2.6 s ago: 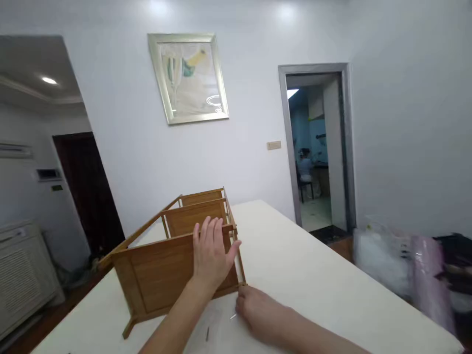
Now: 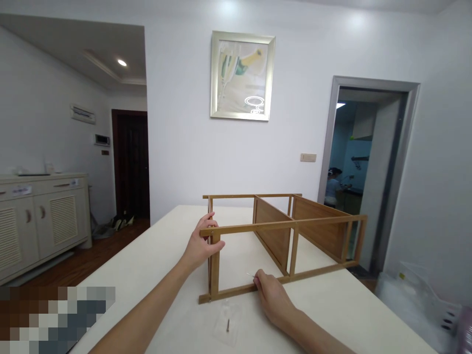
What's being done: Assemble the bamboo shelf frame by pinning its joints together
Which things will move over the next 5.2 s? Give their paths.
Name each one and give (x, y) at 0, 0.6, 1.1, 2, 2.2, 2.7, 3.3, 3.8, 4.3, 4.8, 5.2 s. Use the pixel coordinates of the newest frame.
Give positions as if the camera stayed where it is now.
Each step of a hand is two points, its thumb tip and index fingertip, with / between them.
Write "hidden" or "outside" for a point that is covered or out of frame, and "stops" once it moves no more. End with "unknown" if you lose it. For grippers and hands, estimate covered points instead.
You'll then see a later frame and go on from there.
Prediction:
bamboo shelf frame: (279, 240) (283, 249) (282, 251) (282, 251) (282, 251) (282, 251) (282, 251) (282, 251) (282, 248) stops
small silver hex key: (254, 278) (229, 264) (224, 274) (221, 279) (220, 280) (193, 247) (197, 246) stops
left hand: (221, 241)/(218, 232) (215, 244)/(214, 225) (206, 243)/(191, 219) (223, 289)/(231, 275) (213, 278)/(222, 267) (187, 253)/(192, 246) (193, 253)/(199, 244) (193, 252)/(198, 242) (195, 253)/(201, 242) (194, 250)/(201, 239) (190, 254)/(192, 240)
right hand: (259, 279)/(257, 287) (236, 269)/(233, 271) (231, 280)/(228, 278) (231, 285)/(224, 285) (228, 292)/(222, 279) (233, 277)/(228, 266) (228, 283)/(223, 273) (209, 238)/(212, 223) (207, 243)/(207, 229) (198, 247)/(207, 231) (199, 247)/(206, 232)

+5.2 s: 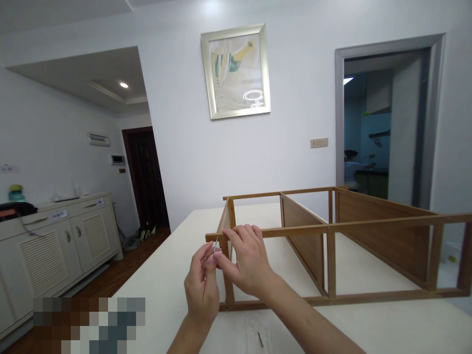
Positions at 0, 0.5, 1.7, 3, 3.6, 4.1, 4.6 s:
left hand: (210, 259)/(210, 244) (215, 262)/(216, 247) (219, 250)/(219, 254) (206, 247)/(217, 248) (217, 253)/(210, 250) (213, 259)/(219, 246) (215, 258)/(221, 249)
right hand: (218, 251)/(223, 234) (220, 250)/(223, 232) (231, 243)/(226, 229) (228, 246)/(218, 232) stops

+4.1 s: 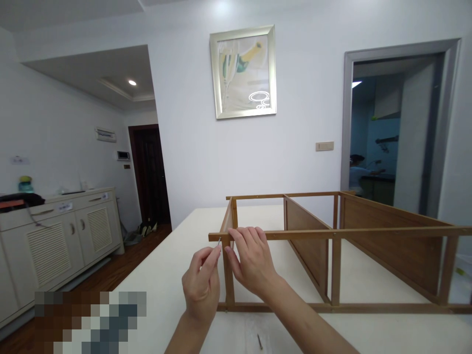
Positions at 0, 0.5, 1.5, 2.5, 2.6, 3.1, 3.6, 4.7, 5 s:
small silver hex key: (220, 243) (221, 243) (219, 245) (219, 245) (219, 245) (218, 245) (218, 246) (217, 257) (224, 289)
left hand: (216, 259)/(223, 246) (218, 258)/(225, 249) (222, 256)/(225, 254) (212, 259)/(216, 249) (212, 258)/(216, 248) (208, 250)/(217, 246) (207, 248)/(219, 246) (199, 254)/(207, 263) (217, 279)/(219, 292)
right hand: (231, 247)/(228, 232) (231, 247)/(228, 232) (231, 247)/(228, 232) (232, 247)/(228, 232) (232, 247)/(228, 232) (232, 246)/(229, 232) (231, 247)/(229, 232) (231, 246)/(228, 231) (240, 281)/(226, 271)

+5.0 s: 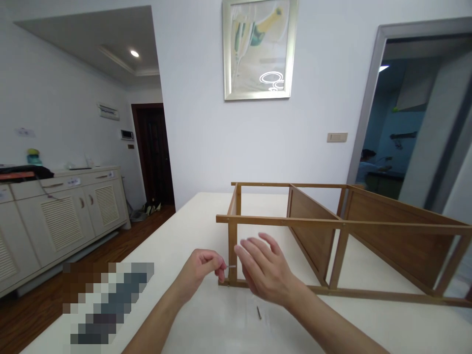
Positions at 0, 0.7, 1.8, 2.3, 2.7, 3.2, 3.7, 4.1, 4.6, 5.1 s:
bamboo shelf frame: (313, 235) (313, 235) (311, 232) (309, 231) (309, 231) (308, 230) (306, 227) stops
small silver hex key: (230, 266) (224, 282) (223, 284) (223, 286) (224, 286) (225, 285) (225, 283) (224, 279) stops
left hand: (224, 257)/(225, 269) (224, 270)/(223, 284) (222, 290)/(224, 296) (223, 292)/(225, 300) (223, 293)/(224, 300) (224, 300)/(227, 306) (227, 296)/(223, 295) (229, 292)/(224, 291) (230, 292)/(224, 290) (228, 288)/(224, 287)
right hand: (247, 261)/(234, 250) (251, 282)/(252, 288) (250, 277)/(250, 278) (252, 282)/(249, 277) (249, 282)/(249, 279) (247, 278)/(247, 273) (248, 274)/(247, 268) stops

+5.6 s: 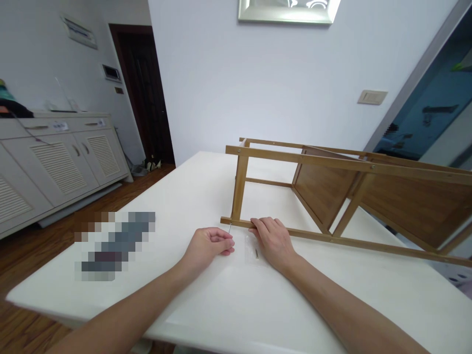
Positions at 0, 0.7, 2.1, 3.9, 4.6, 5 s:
left hand: (238, 240)/(231, 239) (233, 236)/(228, 236) (228, 237)/(231, 242) (226, 235)/(222, 250) (226, 237)/(232, 234) (234, 233)/(231, 236)

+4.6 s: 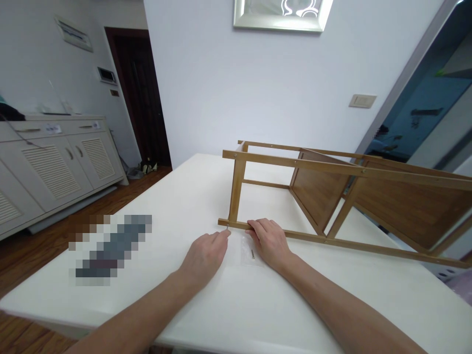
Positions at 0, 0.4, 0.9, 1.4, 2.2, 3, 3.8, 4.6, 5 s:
left hand: (223, 239)/(230, 236) (231, 235)/(228, 238) (228, 240)/(220, 239) (221, 240)/(229, 233) (220, 237)/(226, 236) (229, 236)/(222, 253) (222, 236)/(221, 246) (231, 235)/(227, 242) (230, 233)/(228, 242)

